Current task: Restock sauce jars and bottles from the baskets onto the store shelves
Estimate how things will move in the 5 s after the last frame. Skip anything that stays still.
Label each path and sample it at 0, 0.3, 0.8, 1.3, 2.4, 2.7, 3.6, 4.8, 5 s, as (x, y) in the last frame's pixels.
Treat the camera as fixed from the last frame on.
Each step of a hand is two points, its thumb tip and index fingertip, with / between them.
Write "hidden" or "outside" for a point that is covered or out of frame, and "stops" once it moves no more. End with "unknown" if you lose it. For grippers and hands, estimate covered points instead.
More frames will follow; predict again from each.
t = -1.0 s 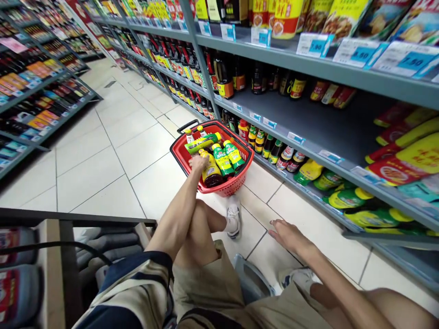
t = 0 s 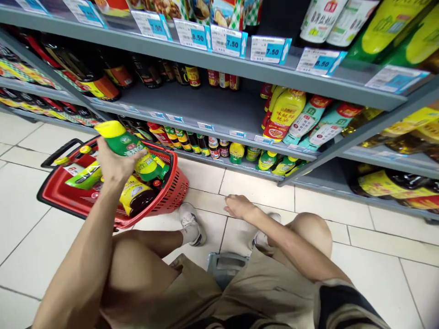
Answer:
green squeeze bottle with yellow cap: (124, 145) (201, 178) (221, 172) (226, 177) outside outside outside stops
left hand: (146, 148)/(119, 136) (194, 166)/(191, 163) (215, 168)/(223, 174) (222, 169)/(229, 170) outside outside outside/(406, 62) unknown
right hand: (224, 208)/(224, 204) (217, 181)/(212, 179) (225, 177)/(223, 172) (232, 177)/(232, 171) unknown

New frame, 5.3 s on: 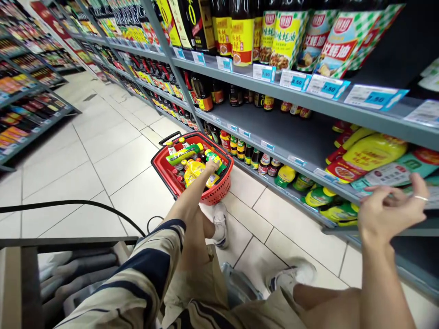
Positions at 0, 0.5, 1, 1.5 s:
green squeeze bottle with yellow cap: (221, 160) (218, 155) (307, 181) hidden
right hand: (390, 189)/(415, 172) (365, 187)/(383, 172) (314, 196)/(309, 175) unknown

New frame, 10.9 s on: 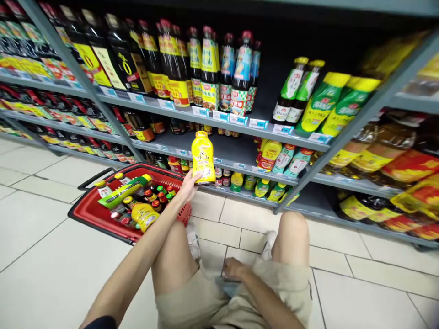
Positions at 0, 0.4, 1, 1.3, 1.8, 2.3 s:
yellow oyster sauce squeeze bottle: (203, 158) (228, 176) (243, 216) (243, 221) stops
left hand: (205, 171)/(203, 165) (227, 187)/(226, 184) unknown
right hand: (225, 269)/(229, 265) (251, 218)/(247, 220) (249, 218)/(250, 214) (247, 221)/(244, 220) (249, 219)/(243, 215) (247, 221)/(241, 215)

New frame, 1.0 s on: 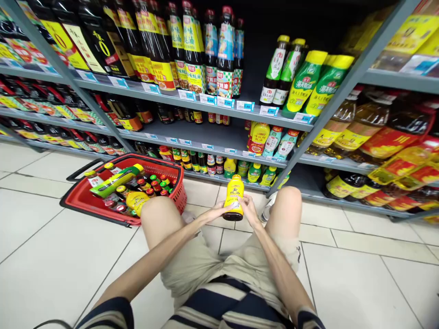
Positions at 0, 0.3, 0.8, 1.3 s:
right hand: (239, 199)/(241, 197) (237, 201)/(234, 202) (238, 198)/(233, 197) (237, 200)/(231, 198)

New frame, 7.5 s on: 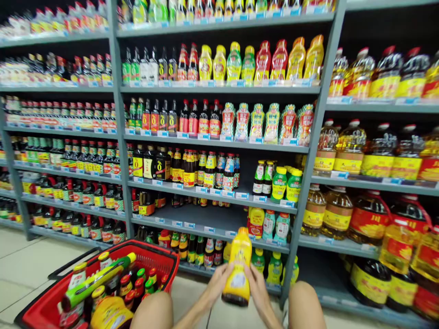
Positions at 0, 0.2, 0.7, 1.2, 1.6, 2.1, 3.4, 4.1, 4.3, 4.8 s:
yellow oyster sauce squeeze bottle: (238, 267) (243, 234) (253, 212) (236, 326) (237, 320) (237, 320) (238, 320) (238, 322) (239, 314) (239, 315)
left hand: (237, 257)/(240, 262) (238, 239)/(243, 237) (242, 216)/(250, 212) (230, 320)/outside (230, 317)/(239, 325) stops
right hand: (242, 255)/(239, 258) (250, 240)/(245, 234) (261, 220)/(255, 209) (244, 327)/(236, 320) (244, 323)/(238, 312) (243, 325)/(238, 316) (244, 325)/(239, 317) (244, 324)/(239, 317) stops

